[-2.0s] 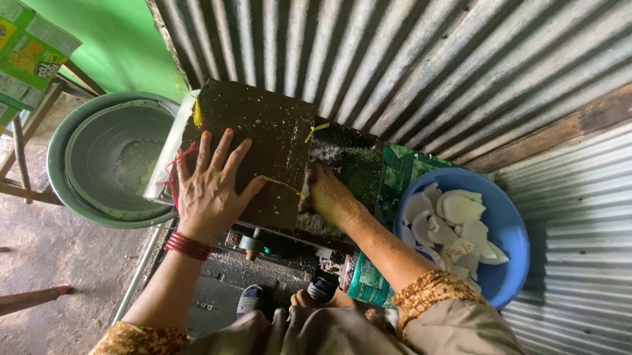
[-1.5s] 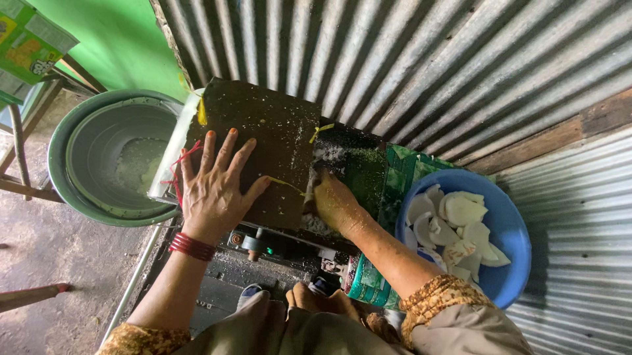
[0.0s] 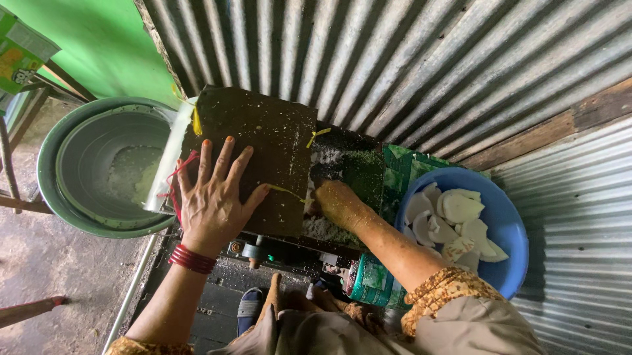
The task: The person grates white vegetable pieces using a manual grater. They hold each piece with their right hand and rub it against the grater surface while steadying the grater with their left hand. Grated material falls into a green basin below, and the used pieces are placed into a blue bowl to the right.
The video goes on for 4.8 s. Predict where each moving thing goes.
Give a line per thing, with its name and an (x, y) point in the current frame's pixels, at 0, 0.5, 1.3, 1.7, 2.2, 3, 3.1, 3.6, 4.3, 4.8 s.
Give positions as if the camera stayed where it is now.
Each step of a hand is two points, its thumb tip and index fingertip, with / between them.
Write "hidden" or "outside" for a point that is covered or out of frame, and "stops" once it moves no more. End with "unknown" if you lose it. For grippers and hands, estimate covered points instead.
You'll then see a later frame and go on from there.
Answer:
curved white coconut piece: (423, 228) (423, 228) (423, 228) (423, 228) (420, 219) (326, 192) (324, 192) (320, 192) (314, 194) (314, 196)
right hand: (326, 202)/(323, 202) (319, 201)/(319, 199) (313, 200)/(315, 198) (320, 178)/(316, 180) (420, 221)/(416, 215) (329, 200)/(329, 181) (331, 201)/(329, 181) (338, 201)/(339, 198) (328, 204)/(324, 199) (325, 205)/(323, 197)

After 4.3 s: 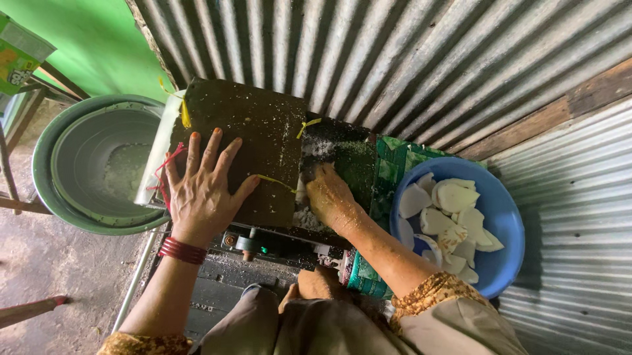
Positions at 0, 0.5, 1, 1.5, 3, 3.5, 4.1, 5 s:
angular white coconut piece: (413, 200) (413, 200) (413, 200) (413, 200) (421, 190) (328, 187) (306, 178) (302, 192)
right hand: (320, 197)/(316, 193) (317, 198)/(315, 190) (306, 194)/(310, 193) (311, 197)/(308, 181) (417, 197)/(423, 179) (335, 205)/(336, 180) (322, 184)/(323, 186) (306, 202)/(310, 199)

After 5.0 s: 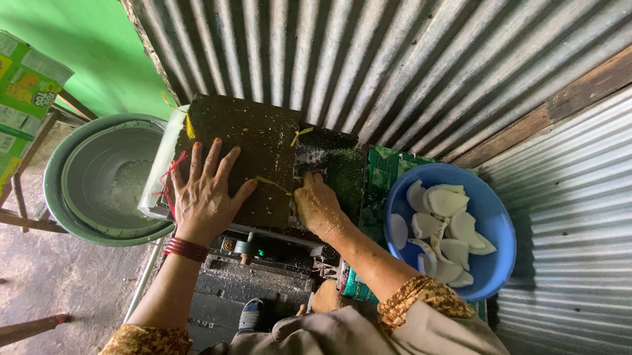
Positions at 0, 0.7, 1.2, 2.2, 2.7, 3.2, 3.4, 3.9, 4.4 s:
right hand: (303, 204)/(307, 202) (308, 209)/(310, 205) (304, 208)/(304, 211) (315, 202)/(313, 201) (317, 202)/(315, 202) (306, 205)/(307, 204) (308, 204)/(310, 206) (303, 201)/(307, 204) (426, 203)/(439, 191)

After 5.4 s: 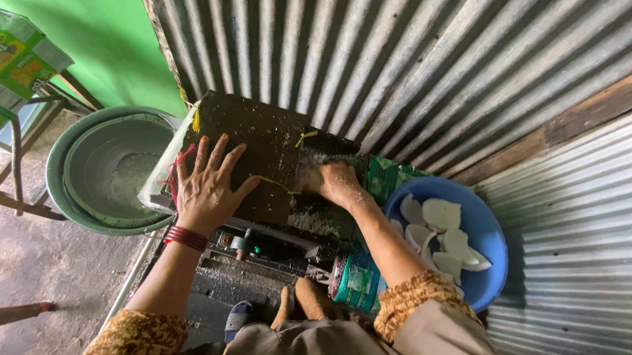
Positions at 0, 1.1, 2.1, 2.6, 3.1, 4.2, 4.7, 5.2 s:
broad white coconut piece: (309, 178) (309, 179) (307, 182) (306, 185) (305, 187) (303, 195) hidden hidden
right hand: (321, 187)/(320, 172) (315, 187)/(311, 175) (319, 187)/(317, 184) (316, 197)/(313, 194) (318, 192)/(317, 193) (302, 194)/(300, 189) (413, 192)/(420, 187) (462, 208)/(468, 192)

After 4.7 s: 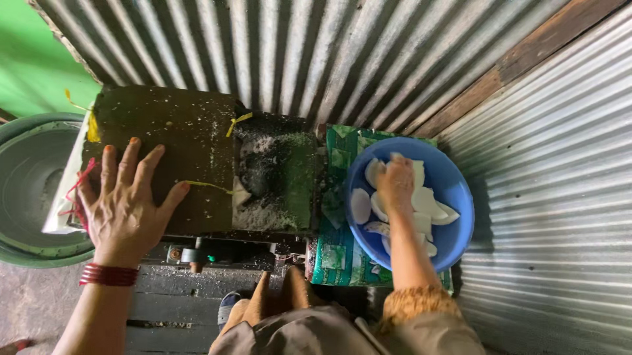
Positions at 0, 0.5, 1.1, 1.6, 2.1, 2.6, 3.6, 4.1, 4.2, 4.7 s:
large round white coconut piece: (409, 174) (413, 171) (266, 188) (257, 182) (255, 179) (252, 179) (255, 181) (259, 187) (257, 186) (255, 190)
right hand: (373, 166)/(378, 159) (425, 171)/(429, 153) (279, 184)/(272, 172) (249, 196)/(255, 175) (255, 193)/(256, 167) (258, 187)/(256, 158) (262, 192)/(260, 167) (281, 206)/(275, 184) (275, 203)/(275, 180) (282, 198)/(277, 186)

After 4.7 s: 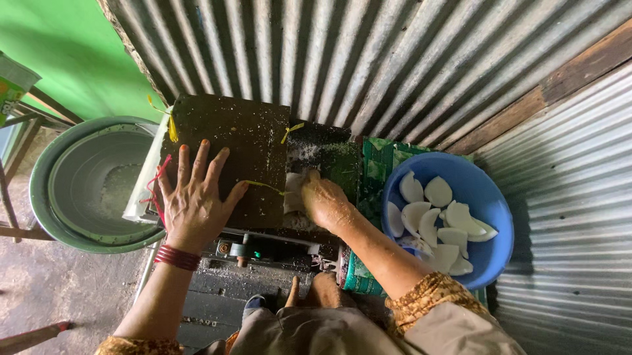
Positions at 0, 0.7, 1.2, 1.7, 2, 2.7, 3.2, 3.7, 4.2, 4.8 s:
right hand: (319, 202)/(315, 190) (312, 202)/(314, 197) (307, 208)/(310, 194) (314, 193)/(315, 187) (311, 191)/(310, 186) (309, 198)/(309, 196) (308, 196)/(306, 191) (313, 199)/(310, 184) (305, 198)/(308, 192) (301, 198)/(304, 200)

